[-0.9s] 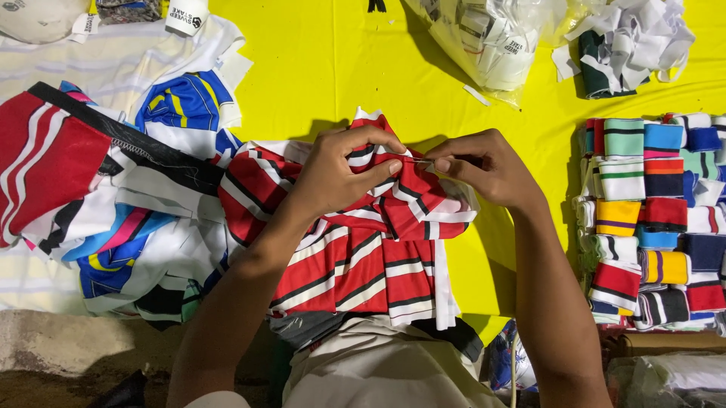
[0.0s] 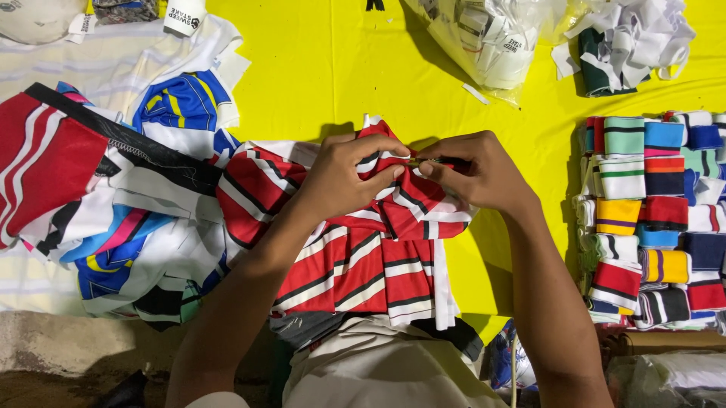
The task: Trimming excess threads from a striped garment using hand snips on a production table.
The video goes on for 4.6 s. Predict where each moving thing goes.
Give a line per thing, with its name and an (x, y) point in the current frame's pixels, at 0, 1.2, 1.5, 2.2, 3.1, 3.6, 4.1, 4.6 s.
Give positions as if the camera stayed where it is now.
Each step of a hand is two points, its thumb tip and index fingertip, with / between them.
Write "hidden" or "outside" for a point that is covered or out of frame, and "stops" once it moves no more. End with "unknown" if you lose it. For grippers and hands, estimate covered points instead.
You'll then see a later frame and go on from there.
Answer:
red-handled thread snips: (431, 162) (460, 133) (447, 142) (478, 114) (462, 124) (459, 121) (432, 157) (427, 157)
left hand: (399, 167)/(409, 154) (398, 168)/(413, 159) (393, 179)/(414, 166) (377, 138)/(395, 92) (403, 166)/(408, 158) (407, 170)/(411, 159) (398, 154)/(401, 138) (401, 154)/(404, 139)
right hand: (422, 165)/(411, 165) (443, 147)/(429, 146) (428, 173)/(437, 180) (450, 134)/(453, 140) (439, 137)/(438, 141) (440, 132)/(437, 132) (434, 154)/(427, 172) (429, 152)/(418, 160)

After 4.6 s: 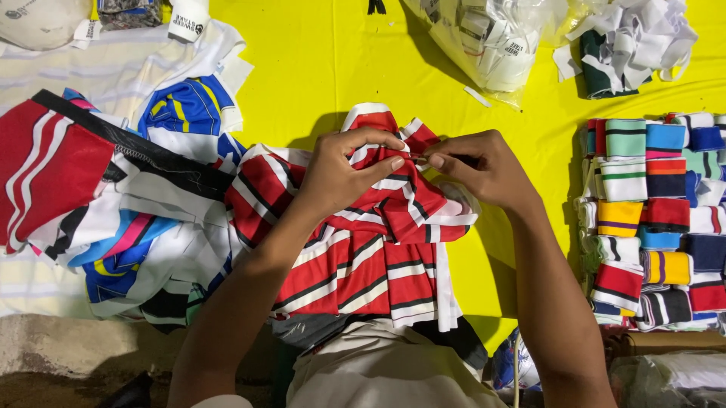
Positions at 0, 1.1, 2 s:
right hand: (431, 156)/(419, 163) (423, 158)/(411, 158) (450, 147)/(436, 149)

